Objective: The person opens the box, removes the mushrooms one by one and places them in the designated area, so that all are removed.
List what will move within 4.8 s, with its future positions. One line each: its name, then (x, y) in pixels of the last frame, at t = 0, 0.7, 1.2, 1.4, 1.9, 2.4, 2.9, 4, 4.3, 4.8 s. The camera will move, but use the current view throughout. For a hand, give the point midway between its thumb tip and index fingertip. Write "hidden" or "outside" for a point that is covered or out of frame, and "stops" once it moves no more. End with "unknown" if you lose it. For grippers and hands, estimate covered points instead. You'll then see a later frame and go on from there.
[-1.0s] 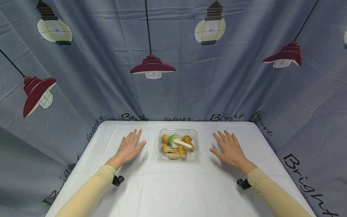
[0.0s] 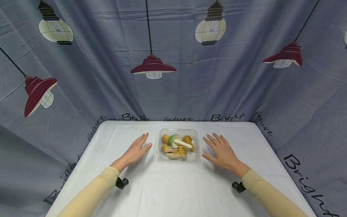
left hand: (152, 138) (155, 141) (156, 146) (157, 147) (159, 149) (160, 149) stops
right hand: (206, 147) (203, 154) (202, 156) (202, 156) (202, 157) (203, 157) (203, 156) stops

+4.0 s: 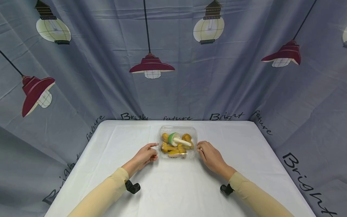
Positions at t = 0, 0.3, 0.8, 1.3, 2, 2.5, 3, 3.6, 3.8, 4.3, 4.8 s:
right hand: (201, 151) (201, 150) (202, 153) (200, 154) (200, 151) (205, 141) (203, 132) (201, 128) (201, 127) stops

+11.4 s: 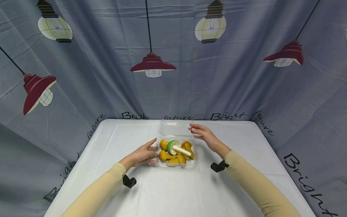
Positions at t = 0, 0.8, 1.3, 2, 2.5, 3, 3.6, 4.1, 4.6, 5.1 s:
green-capped mushroom with white stem: (177, 148) (177, 148) (177, 148) (177, 148) (177, 148) (177, 148) (176, 148) (176, 145) (180, 137) (195, 126)
right hand: (194, 127) (185, 139) (184, 143) (182, 147) (182, 148) (180, 145) (179, 147) (180, 144) (185, 136) (200, 125)

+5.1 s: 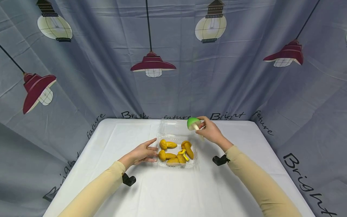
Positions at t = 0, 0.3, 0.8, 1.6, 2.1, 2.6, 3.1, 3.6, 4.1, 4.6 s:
green-capped mushroom with white stem: (195, 125) (205, 125) (212, 128) (213, 135) (212, 137) (215, 137) (217, 137) stops
right hand: (200, 125) (210, 124) (218, 126) (219, 133) (218, 135) (221, 135) (223, 136) (225, 136) (227, 131) (231, 127)

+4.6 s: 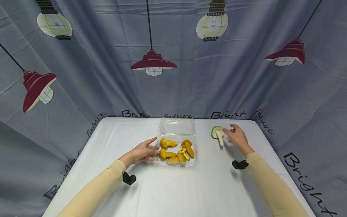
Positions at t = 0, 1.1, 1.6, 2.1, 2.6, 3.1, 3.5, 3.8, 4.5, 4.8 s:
right hand: (232, 126) (209, 127) (201, 131) (194, 135) (191, 140) (188, 144) (188, 147) (188, 149) (187, 153) (187, 152)

